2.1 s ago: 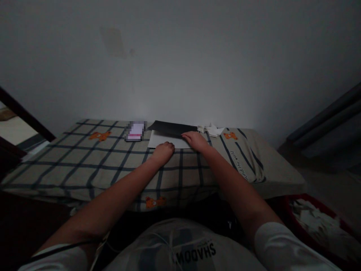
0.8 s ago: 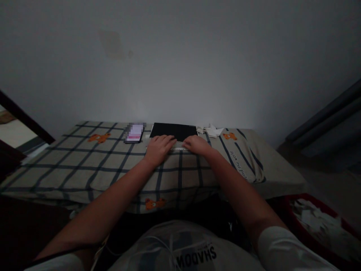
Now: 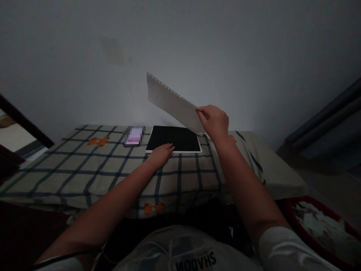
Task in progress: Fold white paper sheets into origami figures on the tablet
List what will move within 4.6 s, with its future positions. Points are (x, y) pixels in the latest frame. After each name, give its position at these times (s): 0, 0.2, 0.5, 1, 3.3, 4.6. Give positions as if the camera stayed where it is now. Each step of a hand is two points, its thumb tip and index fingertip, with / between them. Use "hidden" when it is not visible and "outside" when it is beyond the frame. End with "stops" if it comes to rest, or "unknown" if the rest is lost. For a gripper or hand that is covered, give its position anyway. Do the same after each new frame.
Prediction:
white paper sheet: (174, 105) (171, 117) (174, 130) (173, 135) stops
left hand: (173, 153)/(175, 148) (173, 153)/(175, 151) (173, 153)/(175, 151) (175, 150)/(177, 146) (186, 155)/(187, 150) (186, 154)/(188, 148)
right hand: (198, 112)/(196, 111) (190, 125)/(187, 123) (184, 141)/(183, 140) (182, 146)/(182, 147) (194, 145)/(197, 147) (197, 147)/(199, 148)

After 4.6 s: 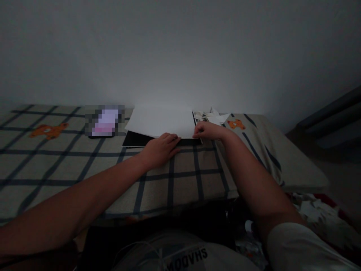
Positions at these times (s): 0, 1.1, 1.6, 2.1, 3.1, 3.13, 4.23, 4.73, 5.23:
left hand: (180, 149)/(182, 139) (187, 155)/(187, 138) (187, 156)/(187, 139) (187, 157)/(187, 139) (186, 155)/(185, 139) (186, 154)/(185, 139) (168, 137)/(166, 135) (171, 142)/(172, 143) (174, 143)/(169, 145)
right hand: (195, 137)/(197, 138) (199, 137)/(196, 138) (190, 135)/(189, 136) (190, 139)/(192, 138) (188, 139)/(186, 140) (188, 139)/(186, 140) (180, 140)/(175, 140) (180, 142)/(176, 141) (183, 141)/(181, 141)

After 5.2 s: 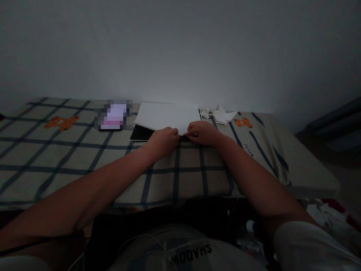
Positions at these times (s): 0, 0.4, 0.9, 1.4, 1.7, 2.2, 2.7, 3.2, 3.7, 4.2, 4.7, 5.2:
left hand: (179, 139)/(175, 141) (178, 140)/(181, 138) (178, 141)/(180, 139) (179, 141)/(181, 139) (179, 141)/(180, 139) (167, 146)/(172, 138) (165, 147)/(169, 137) (165, 147)/(169, 137) (166, 147)/(169, 138) (161, 146)/(166, 137) stops
right hand: (189, 137)/(186, 138) (189, 138)/(187, 138) (195, 137)/(198, 139) (198, 131)/(199, 133) (187, 137)/(188, 139) (188, 138)/(190, 140) unknown

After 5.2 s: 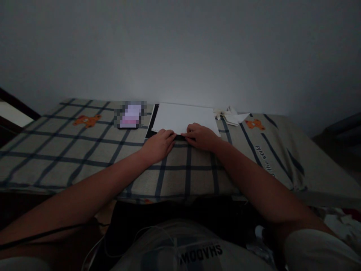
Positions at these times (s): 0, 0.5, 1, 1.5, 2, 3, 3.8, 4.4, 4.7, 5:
white paper sheet: (185, 118) (185, 119) (184, 119) (185, 119) (186, 120) (177, 120) stops
left hand: (175, 143)/(178, 136) (174, 143)/(178, 136) (178, 146)/(179, 136) (178, 146)/(179, 136) (177, 146)/(179, 136) (192, 151)/(191, 138) (189, 151)/(187, 136) (185, 149)/(182, 134) stops
right hand: (186, 139)/(183, 137) (187, 139)/(182, 137) (185, 139)/(185, 138) (191, 138)/(192, 139) (197, 142)/(197, 140) (196, 144)/(196, 139) (199, 144)/(201, 141) (199, 144)/(201, 140) (200, 143)/(201, 141) (203, 141)/(204, 142)

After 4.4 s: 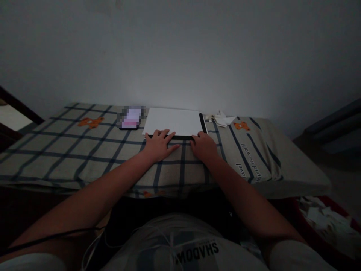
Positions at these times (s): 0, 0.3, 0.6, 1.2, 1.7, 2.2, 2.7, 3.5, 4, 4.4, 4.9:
white paper sheet: (173, 122) (173, 122) (173, 122) (175, 125) (178, 120) (180, 115) stops
left hand: (180, 145)/(177, 133) (179, 146)/(176, 133) (178, 145)/(175, 133) (174, 142)/(176, 139) (178, 126)/(178, 125) (182, 121)/(182, 121) (181, 121)/(180, 119) (180, 120)/(179, 121) (184, 121)/(183, 122) stops
right hand: (192, 141)/(193, 139) (192, 140)/(193, 139) (195, 139)/(197, 141) (186, 141)/(186, 141) (187, 127)/(186, 127) (187, 123)/(187, 122) (192, 122)/(192, 122) (196, 120)/(196, 121) (187, 122)/(186, 121) (190, 120)/(189, 120) (187, 122)/(187, 122)

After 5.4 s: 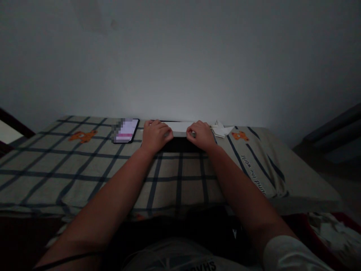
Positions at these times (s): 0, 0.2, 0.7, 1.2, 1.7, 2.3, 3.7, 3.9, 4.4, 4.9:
white paper sheet: (178, 129) (178, 129) (176, 130) (175, 132) (172, 131) (174, 128) (184, 134) stops
left hand: (171, 132)/(172, 133) (174, 133)/(174, 135) (173, 132)/(172, 133) (164, 128)/(164, 128) (156, 124)/(157, 125) (162, 123)/(159, 118) (174, 131)/(175, 131) (174, 131)/(174, 132) (176, 133)/(176, 132) (175, 133)/(174, 134)
right hand: (188, 133)/(189, 134) (184, 135)/(183, 134) (182, 134)/(183, 135) (186, 133)/(186, 134) (187, 132)/(187, 133) (189, 130)/(189, 131) (179, 134)/(178, 136) stops

